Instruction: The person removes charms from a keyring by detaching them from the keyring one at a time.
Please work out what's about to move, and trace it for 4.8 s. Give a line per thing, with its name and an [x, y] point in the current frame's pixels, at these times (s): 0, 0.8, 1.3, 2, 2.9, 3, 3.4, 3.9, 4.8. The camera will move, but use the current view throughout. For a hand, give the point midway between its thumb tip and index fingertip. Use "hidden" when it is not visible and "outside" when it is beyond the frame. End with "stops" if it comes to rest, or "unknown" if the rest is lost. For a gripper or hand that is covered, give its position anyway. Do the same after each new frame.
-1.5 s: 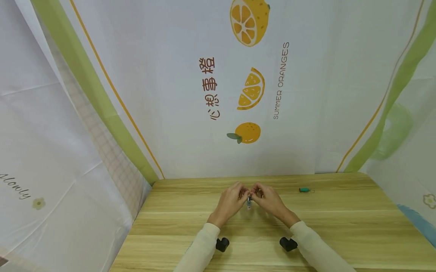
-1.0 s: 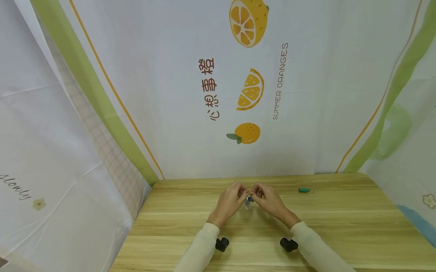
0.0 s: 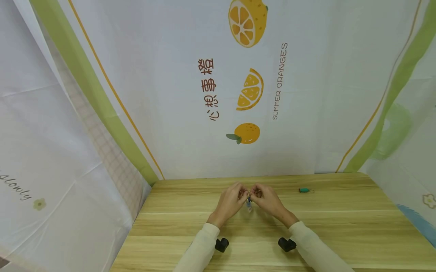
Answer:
dark blue charm with ring: [249, 202] [248, 198] [249, 202] [251, 198] [255, 198] [255, 196] [261, 196] [270, 194] [282, 192]
right hand: [248, 195] [248, 195] [247, 197] [249, 194] [253, 191] [254, 191] [259, 188] [268, 186] [282, 184]

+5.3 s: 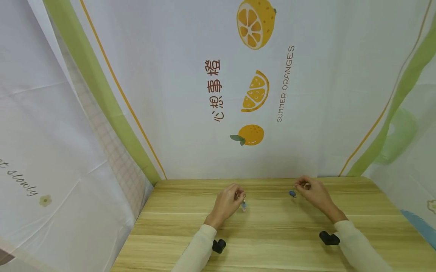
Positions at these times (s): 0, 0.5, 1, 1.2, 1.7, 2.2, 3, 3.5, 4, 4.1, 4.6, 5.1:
dark blue charm with ring: [292, 193] [298, 195] [302, 197] [303, 197] [306, 200] [310, 200] stops
right hand: [293, 186] [299, 186] [303, 189] [305, 190] [310, 192] [316, 194] [325, 200] [325, 200] [320, 199] [318, 198] [303, 195] [286, 193]

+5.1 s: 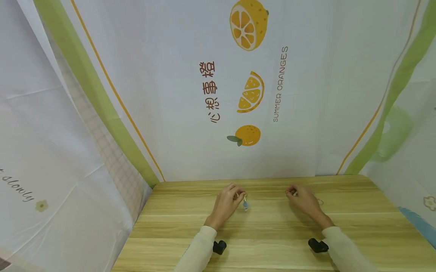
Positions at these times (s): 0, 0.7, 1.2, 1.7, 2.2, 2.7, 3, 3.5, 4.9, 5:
pale blue and pink figure charm: [245, 206] [248, 206] [249, 206] [251, 206] [253, 207] [254, 209] [255, 211] [258, 213] [253, 214] [253, 214]
right hand: [284, 193] [257, 198] [246, 202] [247, 200] [248, 198] [248, 200] stops

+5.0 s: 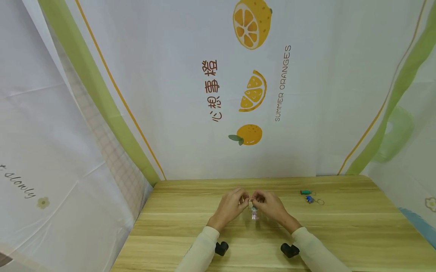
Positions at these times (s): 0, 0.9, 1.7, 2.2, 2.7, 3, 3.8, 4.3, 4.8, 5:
pale blue and pink figure charm: [254, 213] [253, 207] [254, 208] [256, 208] [256, 207] [254, 206] stops

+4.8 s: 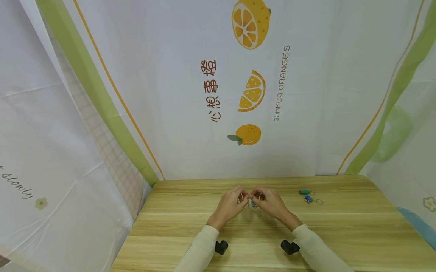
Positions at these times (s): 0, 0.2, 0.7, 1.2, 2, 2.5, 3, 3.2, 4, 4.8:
pale blue and pink figure charm: [253, 203] [253, 204] [251, 203] hidden hidden [258, 202] [262, 200] [265, 199] [277, 195] [284, 188]
keyring with silver key: [250, 200] [250, 201] [248, 199] [250, 202] [249, 202] [245, 202] [244, 201] [243, 201] [241, 201] [238, 201]
left hand: [245, 198] [245, 198] [243, 198] [245, 199] [245, 199] [242, 195] [242, 196] [241, 195] [238, 195] [236, 194]
right hand: [248, 199] [248, 199] [248, 198] [249, 199] [249, 201] [255, 196] [259, 194] [261, 192] [273, 185] [284, 181]

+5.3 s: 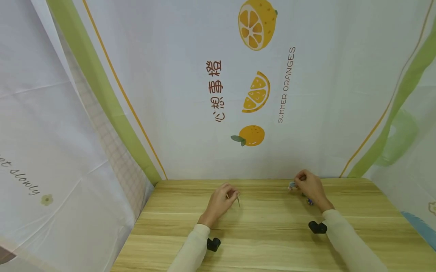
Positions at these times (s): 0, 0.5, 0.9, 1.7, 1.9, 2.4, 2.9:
pale blue and pink figure charm: [292, 187] [298, 185] [300, 187] [302, 186] [303, 187] stops
keyring with silver key: [238, 200] [235, 197] [233, 195] [224, 197] [224, 200] stops
left hand: [235, 193] [233, 191] [228, 189] [216, 192] [216, 195] stops
right hand: [293, 179] [299, 180] [302, 182] [308, 183] [310, 184] [313, 187] [317, 187]

